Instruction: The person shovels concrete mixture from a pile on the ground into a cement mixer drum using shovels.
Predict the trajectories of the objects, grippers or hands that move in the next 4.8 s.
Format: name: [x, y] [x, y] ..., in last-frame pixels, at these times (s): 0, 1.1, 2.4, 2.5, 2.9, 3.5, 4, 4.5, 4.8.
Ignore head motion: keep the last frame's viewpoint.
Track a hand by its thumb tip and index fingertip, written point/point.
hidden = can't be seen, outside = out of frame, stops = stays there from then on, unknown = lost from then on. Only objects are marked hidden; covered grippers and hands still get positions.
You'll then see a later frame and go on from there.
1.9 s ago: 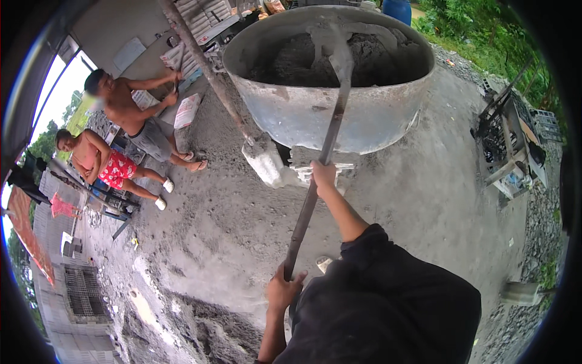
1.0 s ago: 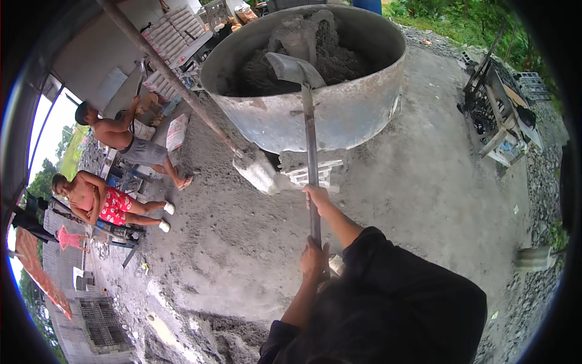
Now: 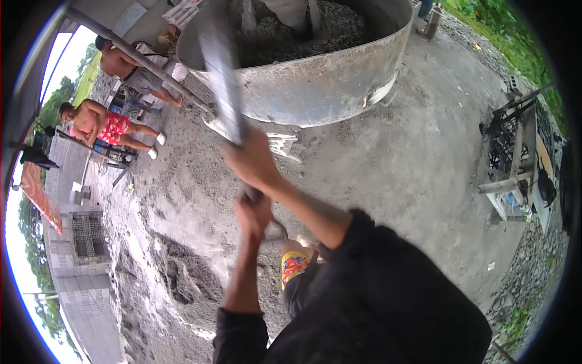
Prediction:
metal shovel with D-handle: [229, 105] [361, 156] [298, 189] [290, 198] [241, 223] [227, 261] [244, 266] [262, 241] [268, 232]
left hand: [263, 189]/[256, 191] [357, 282]/[347, 286] [366, 319]/[364, 326] [370, 323]/[372, 317] [362, 310]/[371, 297] [260, 294]/[264, 298] [269, 276]/[275, 277] [286, 222]/[292, 220] [284, 221]/[292, 222]
right hand: [221, 138]/[220, 124] [376, 184]/[364, 195] [290, 217]/[302, 211] [277, 222]/[287, 216] [233, 241]/[237, 235] [230, 258]/[239, 257] [253, 205]/[254, 206] [273, 217]/[284, 233] [276, 221]/[278, 224]

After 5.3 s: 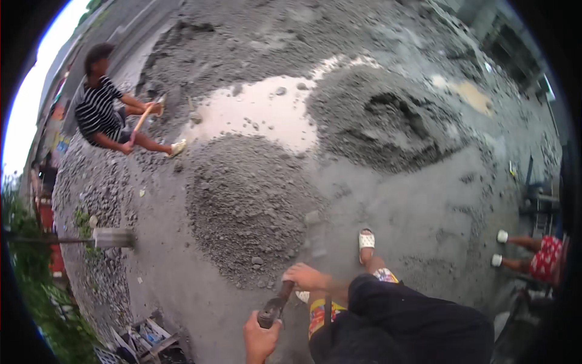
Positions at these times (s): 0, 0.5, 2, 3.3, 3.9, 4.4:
metal shovel with D-handle: [293, 278] [327, 220] [336, 224] outside [365, 234] [356, 193]
left hand: [277, 317]/[265, 317] [261, 260]/[271, 269] [221, 234]/[223, 246] [312, 288]/[307, 296] [254, 253]/[255, 266] [286, 228]/[291, 236]
right hand: [293, 286]/[285, 278] [323, 232]/[318, 228] [319, 231]/[319, 231] outside [378, 220]/[370, 227] [351, 190]/[351, 192]

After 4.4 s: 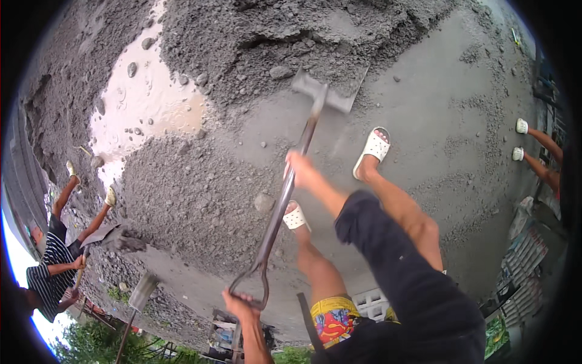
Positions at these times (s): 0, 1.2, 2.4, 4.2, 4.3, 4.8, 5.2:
metal shovel with D-handle: [296, 164] outside outside [289, 183] [286, 193] [328, 341] outside
left hand: [224, 288]/[236, 294] outside outside [247, 318]/[264, 316] [242, 321]/[258, 320] [173, 362]/[188, 359] outside
right hand: [288, 155]/[289, 158] [328, 361]/outside outside [283, 170]/[284, 175] [280, 178]/[281, 183] [317, 329]/[314, 330] outside

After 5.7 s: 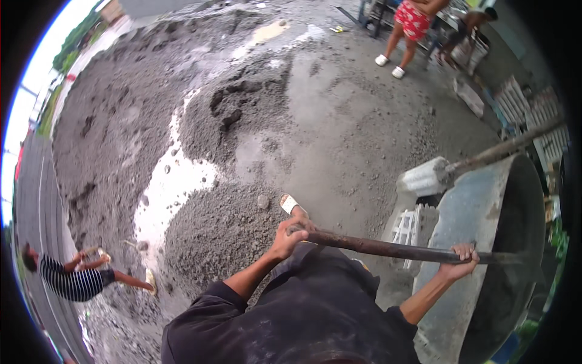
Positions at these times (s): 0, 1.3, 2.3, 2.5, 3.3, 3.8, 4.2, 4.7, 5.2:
metal shovel with D-handle: [436, 256] [198, 102] [187, 92] [184, 90] [190, 98] [190, 97] [191, 91] [187, 96] [188, 99]
left hand: [304, 230]/[305, 228] [201, 106]/[192, 114] [192, 85]/[194, 96] [188, 85]/[189, 95] [189, 84]/[188, 92] [188, 90]/[187, 96] [188, 88]/[187, 94] [189, 86]/[188, 92] [196, 96]/[195, 105]
right hand: [475, 249]/[472, 251] [199, 111]/[195, 119] [193, 85]/[192, 84] [187, 85]/[187, 85] [203, 103]/[202, 103] [195, 105]/[192, 106] [193, 102]/[192, 102] [205, 104]/[203, 104] [205, 107]/[203, 107]

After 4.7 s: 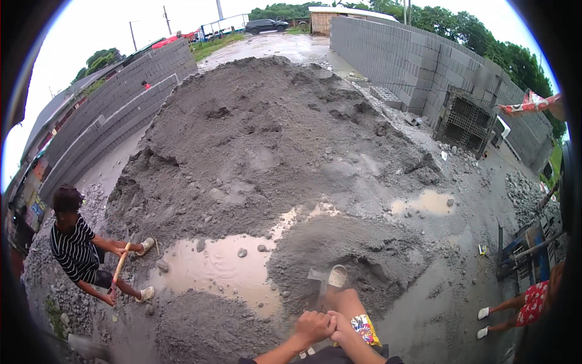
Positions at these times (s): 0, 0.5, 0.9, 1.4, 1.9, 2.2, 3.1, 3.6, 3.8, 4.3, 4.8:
metal shovel with D-handle: [321, 298] [318, 303] [321, 313] [325, 307] [350, 296] [353, 297] [329, 292] [324, 299] [328, 302] [325, 315] [314, 344]
left hand: [332, 316]/[324, 320] [326, 329]/[316, 332] [331, 338]/[318, 342] [329, 325]/[319, 329] [365, 309]/[354, 312] [362, 319]/[352, 321] [328, 317]/[320, 320] [311, 329]/[306, 333] [309, 340]/[309, 344] [314, 359]/[312, 359] outside
right hand: [328, 313]/[326, 309] [324, 323]/[322, 321] [329, 334]/[330, 330] [325, 322]/[327, 317] [356, 306]/[359, 302] [355, 319]/[360, 315] [328, 310]/[328, 309] [326, 336]/[324, 332] [321, 342]/[323, 335] [325, 358]/[329, 352] [319, 344]/[314, 350]

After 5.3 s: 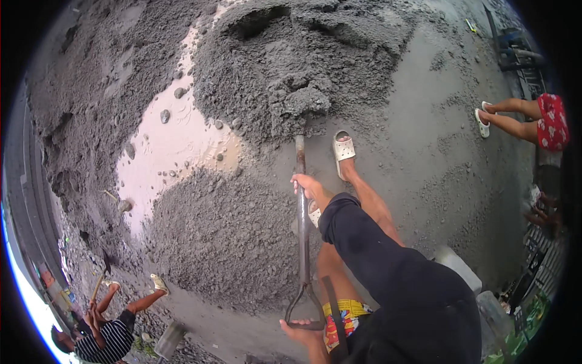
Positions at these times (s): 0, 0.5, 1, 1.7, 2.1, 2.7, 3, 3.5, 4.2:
metal shovel with D-handle: [302, 196] [330, 273] outside outside outside [345, 259] [303, 255] [323, 174] [363, 303]
left hand: [277, 322]/[294, 323] [225, 362]/outside outside outside outside [252, 359]/outside [258, 359]/[272, 363] [300, 280]/[314, 283] outside
right hand: [291, 177]/[291, 180] [323, 251]/[321, 254] outside outside outside [334, 234]/[335, 239] [297, 245]/[297, 250] [315, 155]/[315, 157] [356, 284]/[355, 290]

